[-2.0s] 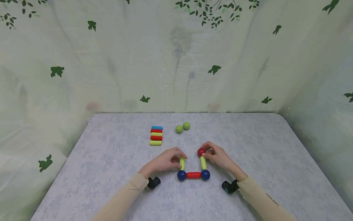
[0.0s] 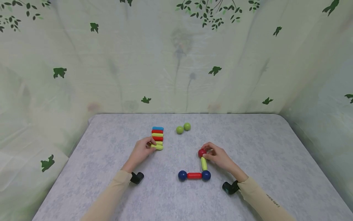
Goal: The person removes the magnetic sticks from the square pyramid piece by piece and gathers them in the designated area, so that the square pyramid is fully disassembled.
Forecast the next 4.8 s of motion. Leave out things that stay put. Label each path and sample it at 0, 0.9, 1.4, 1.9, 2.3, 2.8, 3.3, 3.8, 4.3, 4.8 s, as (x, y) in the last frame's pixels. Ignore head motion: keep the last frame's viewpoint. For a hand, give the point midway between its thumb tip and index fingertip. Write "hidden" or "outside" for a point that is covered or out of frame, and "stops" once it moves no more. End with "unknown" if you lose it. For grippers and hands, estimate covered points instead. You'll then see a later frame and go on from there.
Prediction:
dark blue magnetic ball: (183, 176) (183, 176) (183, 175) (182, 174) (183, 173) (182, 165) (185, 140) (185, 134) stops
left hand: (151, 147) (173, 167) (182, 177) (182, 176) (183, 176) (182, 167) (183, 140) (183, 134) (180, 141) (190, 175)

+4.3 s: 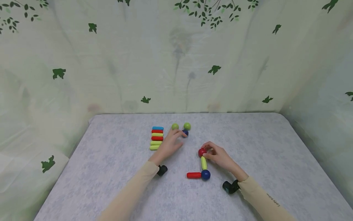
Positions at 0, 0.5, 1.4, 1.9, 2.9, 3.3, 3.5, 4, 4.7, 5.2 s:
red magnetic stick: (194, 176) (194, 176) (191, 172) (168, 160) (156, 151) stops
dark blue magnetic ball: (206, 175) (206, 175) (207, 174) (204, 175) (190, 165) (187, 164) (186, 164) (185, 164) (182, 140) (184, 138)
yellow-green magnetic stick: (204, 163) (204, 163) (205, 163) (204, 163) (200, 161) (198, 161) stops
red magnetic ball: (202, 152) (202, 153) (202, 152) (203, 153) (209, 157) (209, 158) stops
left hand: (180, 141) (190, 174) (191, 173) (167, 161) (153, 151) (177, 163) (184, 165) (185, 165) (179, 140) (181, 138)
right hand: (197, 152) (197, 151) (197, 151) (198, 151) (203, 155) (201, 157) stops

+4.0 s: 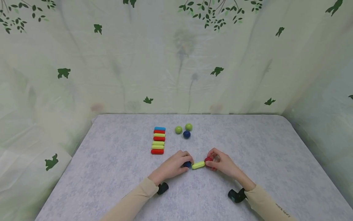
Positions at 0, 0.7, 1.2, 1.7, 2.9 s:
dark blue magnetic ball: (187, 165) (184, 141) stops
yellow-green magnetic stick: (198, 165) (198, 163) (198, 163) (197, 163) (173, 158)
red magnetic ball: (208, 161) (209, 161) (209, 161) (208, 161) (201, 154)
left hand: (186, 166) (181, 141) (183, 138) (189, 159) (169, 159)
right hand: (201, 159) (202, 159) (202, 159) (200, 159) (194, 152)

